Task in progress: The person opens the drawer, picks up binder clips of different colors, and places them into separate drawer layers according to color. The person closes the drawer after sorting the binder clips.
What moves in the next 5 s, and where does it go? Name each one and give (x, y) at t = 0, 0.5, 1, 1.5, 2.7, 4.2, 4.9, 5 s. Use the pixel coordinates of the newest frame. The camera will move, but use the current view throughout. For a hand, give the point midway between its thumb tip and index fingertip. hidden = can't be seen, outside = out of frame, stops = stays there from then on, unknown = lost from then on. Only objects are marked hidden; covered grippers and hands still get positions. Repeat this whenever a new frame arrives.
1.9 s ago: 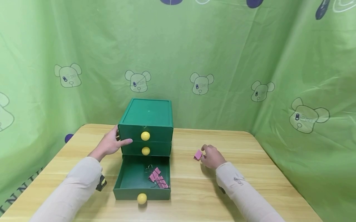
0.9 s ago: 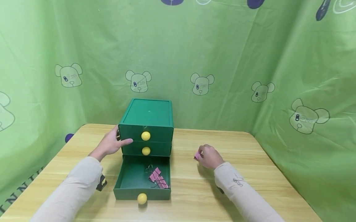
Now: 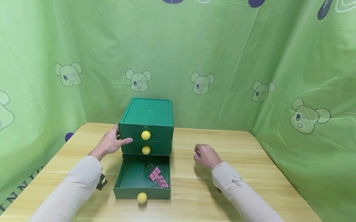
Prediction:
small pink binder clip: hidden (196, 153) (193, 153) (191, 153) (185, 154) (178, 155) (175, 156) (175, 156)
right hand: (204, 153) (202, 153) (199, 153) (197, 153) (190, 154) (184, 155) (180, 157) (180, 157)

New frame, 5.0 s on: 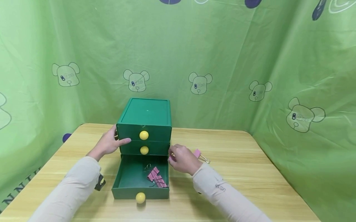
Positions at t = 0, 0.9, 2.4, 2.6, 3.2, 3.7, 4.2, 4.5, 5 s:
small pink binder clip: (173, 156) (165, 160) (161, 165) (160, 166) (157, 168) (156, 170) stops
right hand: (178, 157) (173, 158) (167, 165) (167, 165) (165, 168) stops

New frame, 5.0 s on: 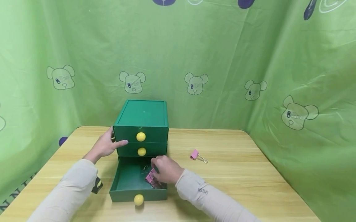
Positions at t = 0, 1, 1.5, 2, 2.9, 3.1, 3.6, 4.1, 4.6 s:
right hand: (162, 170) (179, 157) (190, 151) (200, 151) (202, 153) stops

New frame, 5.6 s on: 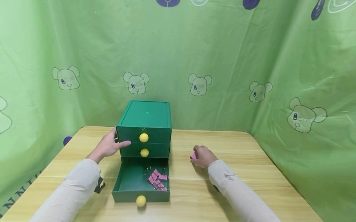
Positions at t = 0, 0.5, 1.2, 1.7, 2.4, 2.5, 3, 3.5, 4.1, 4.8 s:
large pink binder clip: (194, 157) (191, 157) (187, 157) (185, 157) (181, 157) (180, 158) (178, 159) (175, 159) (171, 161) (169, 162)
right hand: (201, 155) (199, 156) (194, 156) (192, 157) (188, 158) (187, 158) (185, 159) (182, 160) (179, 161) (176, 163)

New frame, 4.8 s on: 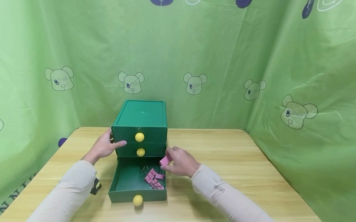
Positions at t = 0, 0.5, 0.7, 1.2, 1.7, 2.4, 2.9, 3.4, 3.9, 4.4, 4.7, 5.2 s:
large pink binder clip: (165, 161) (163, 162) (162, 163) (160, 164) (159, 165) (156, 166) (154, 166) (152, 167) (151, 169) (149, 171) stops
right hand: (172, 162) (171, 163) (170, 164) (169, 164) (167, 165) (165, 167) (162, 167) (161, 167) (160, 169) (158, 171) stops

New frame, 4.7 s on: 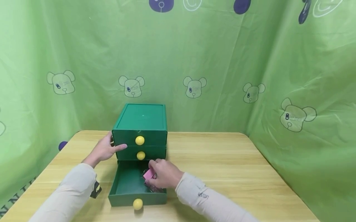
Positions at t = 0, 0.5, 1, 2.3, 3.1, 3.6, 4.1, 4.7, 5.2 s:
large pink binder clip: (149, 175) (148, 176) (147, 177) (147, 182) stops
right hand: (158, 174) (157, 175) (156, 176) (158, 168) (167, 162) (172, 161) (175, 168) (174, 174) (174, 175)

